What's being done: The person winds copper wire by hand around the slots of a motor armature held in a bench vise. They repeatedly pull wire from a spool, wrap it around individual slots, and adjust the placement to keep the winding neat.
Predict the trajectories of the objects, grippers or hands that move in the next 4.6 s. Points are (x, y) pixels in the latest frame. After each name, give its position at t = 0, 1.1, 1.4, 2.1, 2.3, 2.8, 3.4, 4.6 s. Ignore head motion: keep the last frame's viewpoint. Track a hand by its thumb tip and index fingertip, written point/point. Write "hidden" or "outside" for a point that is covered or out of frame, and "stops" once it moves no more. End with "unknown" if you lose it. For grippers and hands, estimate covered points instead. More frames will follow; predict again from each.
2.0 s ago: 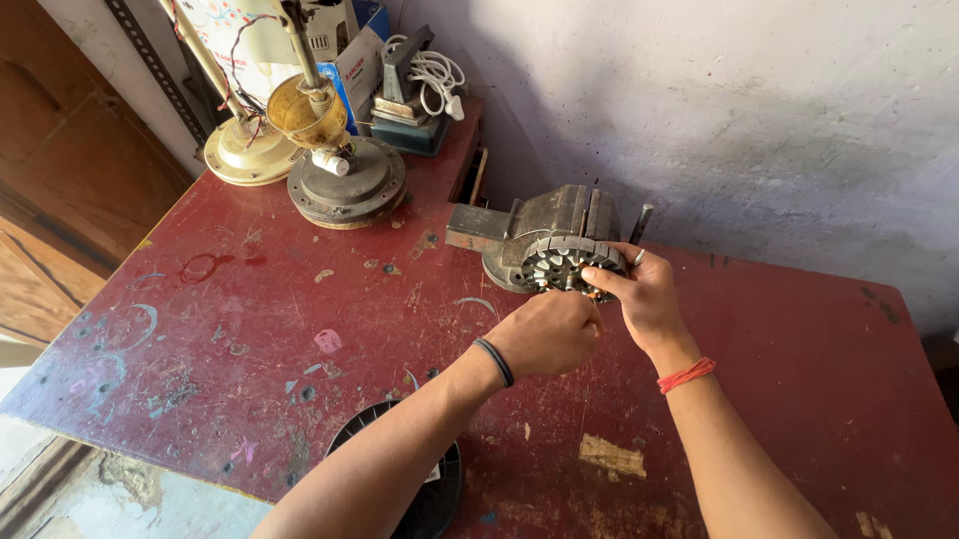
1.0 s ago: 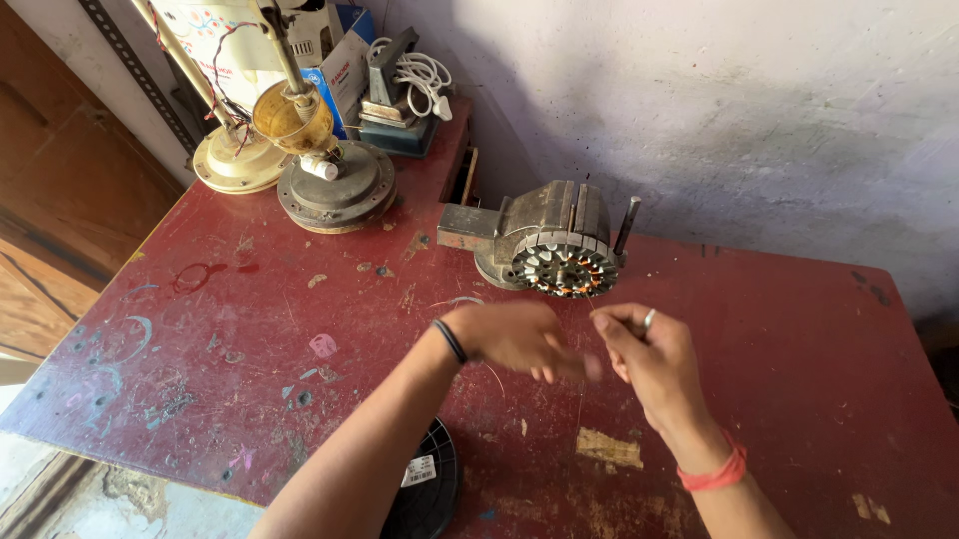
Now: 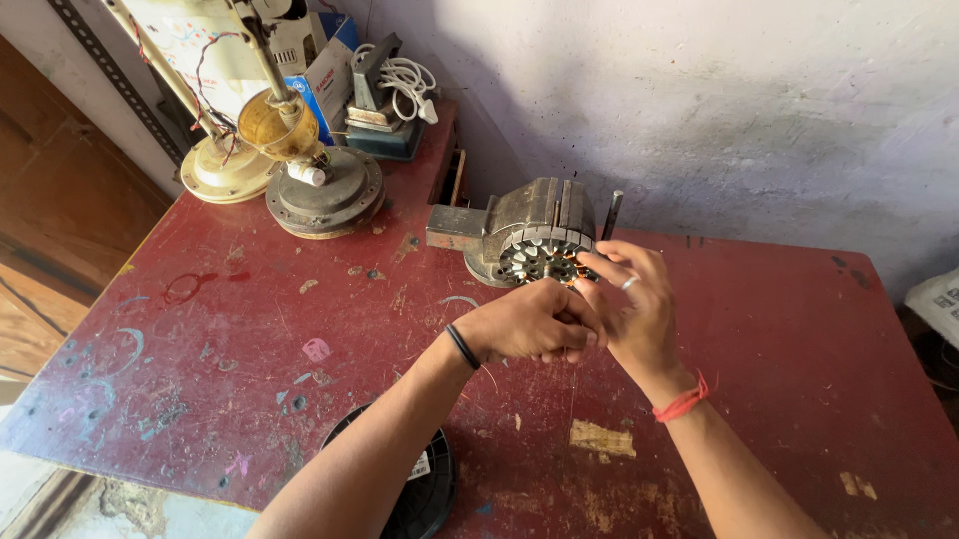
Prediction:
thin copper wire strand: (578, 341) (580, 267) (574, 252) (558, 252) (553, 260) (553, 284) (558, 307) (593, 345)
left hand: (593, 341)/(591, 351) (584, 287)/(569, 270) (565, 259)/(566, 262) (550, 266)/(552, 287) (543, 275)/(550, 297) (552, 296)/(547, 326) (565, 321)/(560, 346) (620, 436)/(624, 452)
right hand: (579, 285)/(583, 262) (588, 237)/(590, 232) (585, 223)/(584, 219) (565, 217)/(568, 211) (562, 219)/(564, 211) (573, 222)/(566, 216) (579, 221)/(572, 218) (574, 281)/(563, 284)

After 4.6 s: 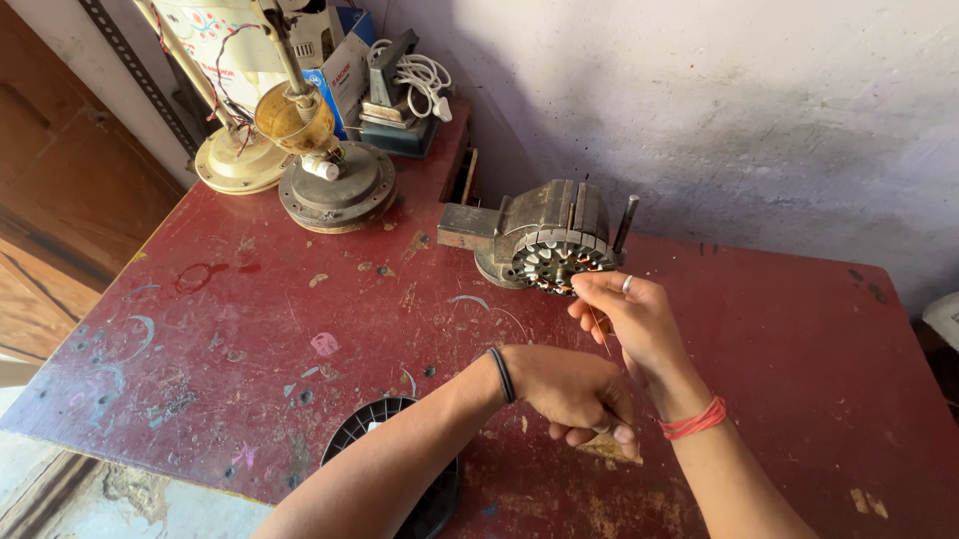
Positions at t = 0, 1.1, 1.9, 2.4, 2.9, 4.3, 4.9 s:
thin copper wire strand: (605, 347) (601, 333) (578, 308) (597, 306) (584, 267) (587, 249) (575, 241)
left hand: (631, 440)/(634, 456) (594, 378)/(603, 385) (578, 279)/(582, 285) (593, 313)/(594, 311) (578, 262)/(579, 249) (578, 266)/(582, 254) (564, 252)/(562, 255)
right hand: (588, 283)/(576, 285) (604, 298)/(590, 305) (591, 369)/(580, 364) (589, 285)/(575, 271) (593, 268)/(593, 256) (600, 233)/(597, 228) (598, 225)/(593, 233)

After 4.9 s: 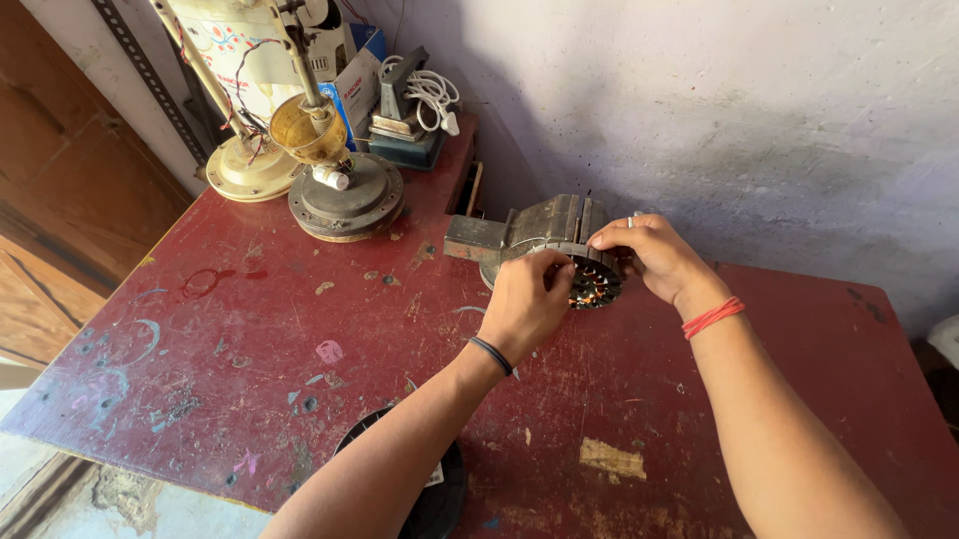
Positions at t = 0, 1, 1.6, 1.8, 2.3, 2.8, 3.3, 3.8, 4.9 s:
thin copper wire strand: (578, 256) (578, 255) (577, 258) (574, 256) (571, 271) (574, 283) (581, 292) (581, 304) (602, 339)
left hand: (568, 267)/(566, 269) (576, 258)/(572, 254) (563, 248)/(561, 245) (558, 250)/(556, 247) (561, 275)/(557, 268) (568, 285)/(570, 286) (576, 289)/(577, 299) (567, 304)/(582, 308) (575, 379)/(597, 386)
right hand: (601, 241)/(596, 248) (597, 251)/(588, 236) (592, 268)/(595, 247) (588, 269)/(586, 243) (581, 272)/(578, 244) (582, 279)/(578, 251) (584, 280)/(580, 250) (586, 272)/(584, 254) (598, 316)/(590, 309)

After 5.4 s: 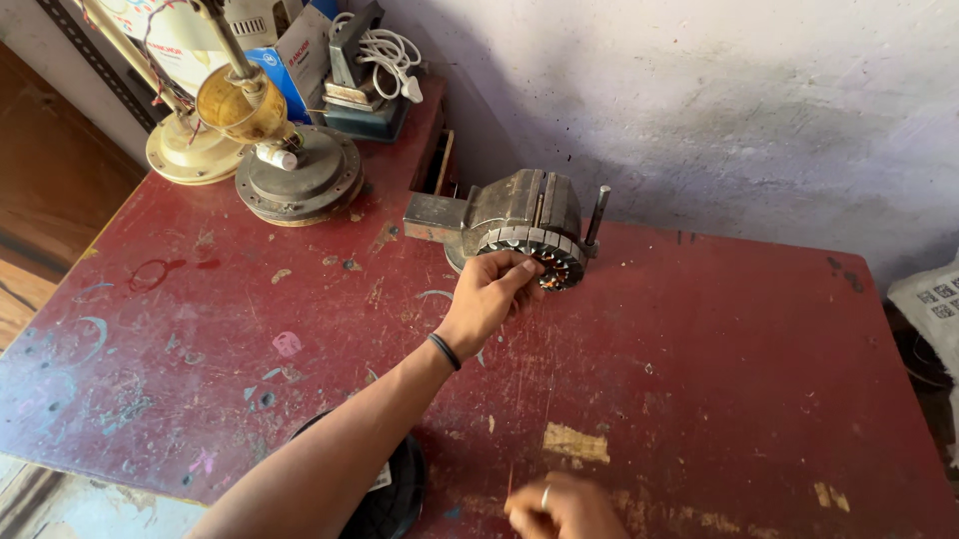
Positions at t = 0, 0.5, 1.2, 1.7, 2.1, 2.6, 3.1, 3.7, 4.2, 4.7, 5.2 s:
thin copper wire strand: (523, 382) (548, 338) (556, 287) (549, 344) (582, 299) (562, 273) (565, 258) (567, 254) (563, 247) (557, 243) (558, 241)
left hand: (529, 261)/(541, 272) (536, 296)/(548, 289) (542, 302)/(541, 309) (544, 284)/(555, 278) (563, 319)/(577, 309) (557, 270)/(561, 266) (553, 265)/(557, 262) (552, 262)/(551, 255) (553, 265)/(554, 261) (549, 255)/(549, 262) (552, 257)/(555, 256)
right hand: (512, 511)/(507, 506) (597, 467)/(559, 445) (570, 298)/(558, 288) (558, 438)/(545, 422) (572, 280)/(561, 254) (574, 284)/(566, 267) (585, 257)/(580, 250) (588, 244)/(580, 238) (580, 231)/(574, 230) (573, 224)/(567, 226) (572, 218)/(566, 218)

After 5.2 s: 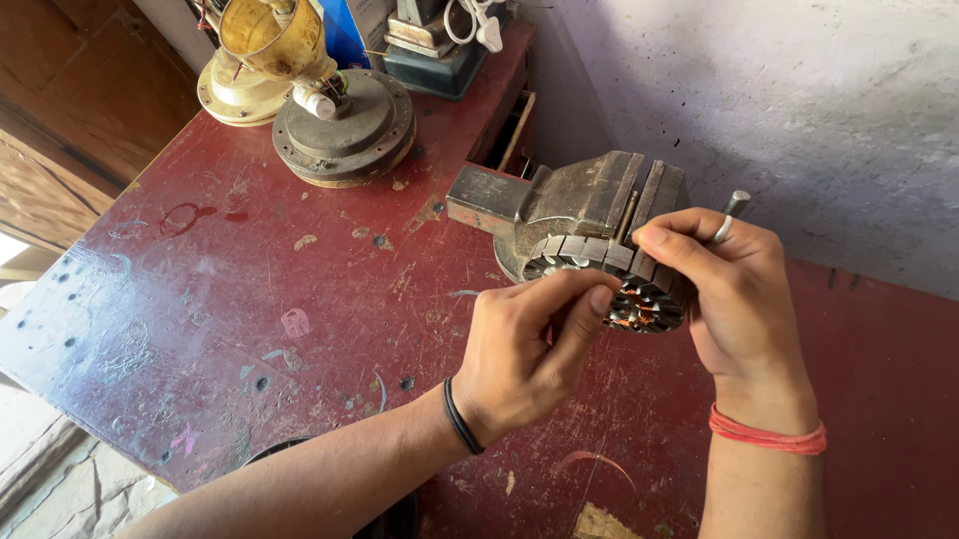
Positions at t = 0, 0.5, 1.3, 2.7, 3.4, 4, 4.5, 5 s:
thin copper wire strand: (626, 266) (601, 271) (610, 296) (617, 340) (630, 368) (582, 361) (598, 383) (621, 331)
left hand: (609, 295)/(616, 290) (576, 287)/(578, 309) (591, 329)/(576, 353) (598, 368)/(614, 383) (619, 415)/(625, 427) (553, 292)/(581, 325) (592, 311)/(615, 311) (605, 354)/(625, 354)
right hand: (658, 232)/(648, 230) (641, 226)/(636, 227) (648, 234)/(645, 217) (622, 300)/(626, 238) (618, 297)/(634, 250) (626, 363)/(627, 339) outside/(517, 537) (633, 328)/(610, 300)

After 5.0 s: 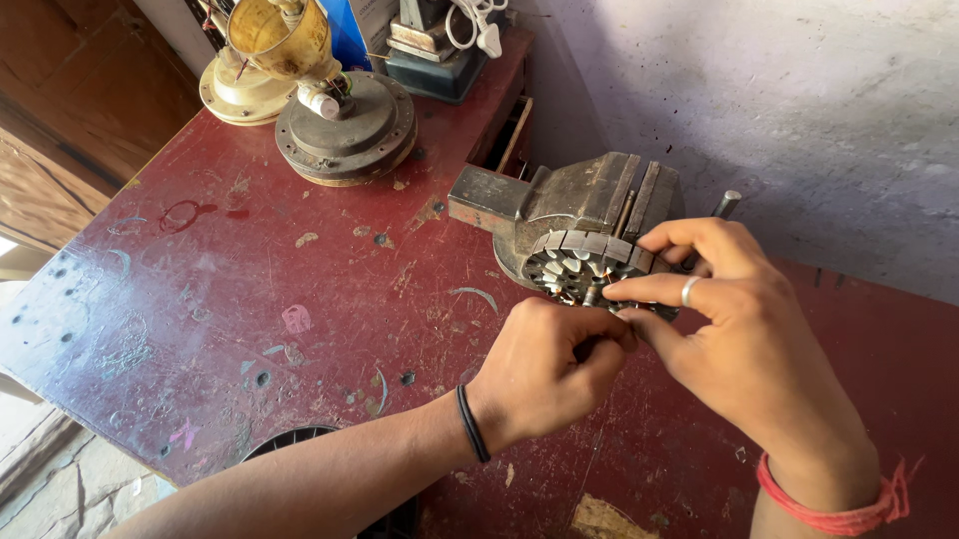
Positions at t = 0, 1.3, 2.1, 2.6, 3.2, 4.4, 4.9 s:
thin copper wire strand: (623, 322) (655, 264) (654, 288) (601, 280) (599, 302) (624, 327) (612, 322)
left hand: (608, 344)/(627, 345) (600, 315)/(624, 283) (673, 372)/(628, 342) (563, 303)/(561, 332) (570, 332)/(552, 363) (622, 424)/(603, 438) (629, 449)/(615, 458)
right hand: (634, 320)/(613, 292) (671, 226)/(679, 213) (661, 209)/(667, 197) (646, 207)/(650, 199) (621, 222)/(629, 215) (672, 233)/(672, 210) (610, 334)/(622, 321)

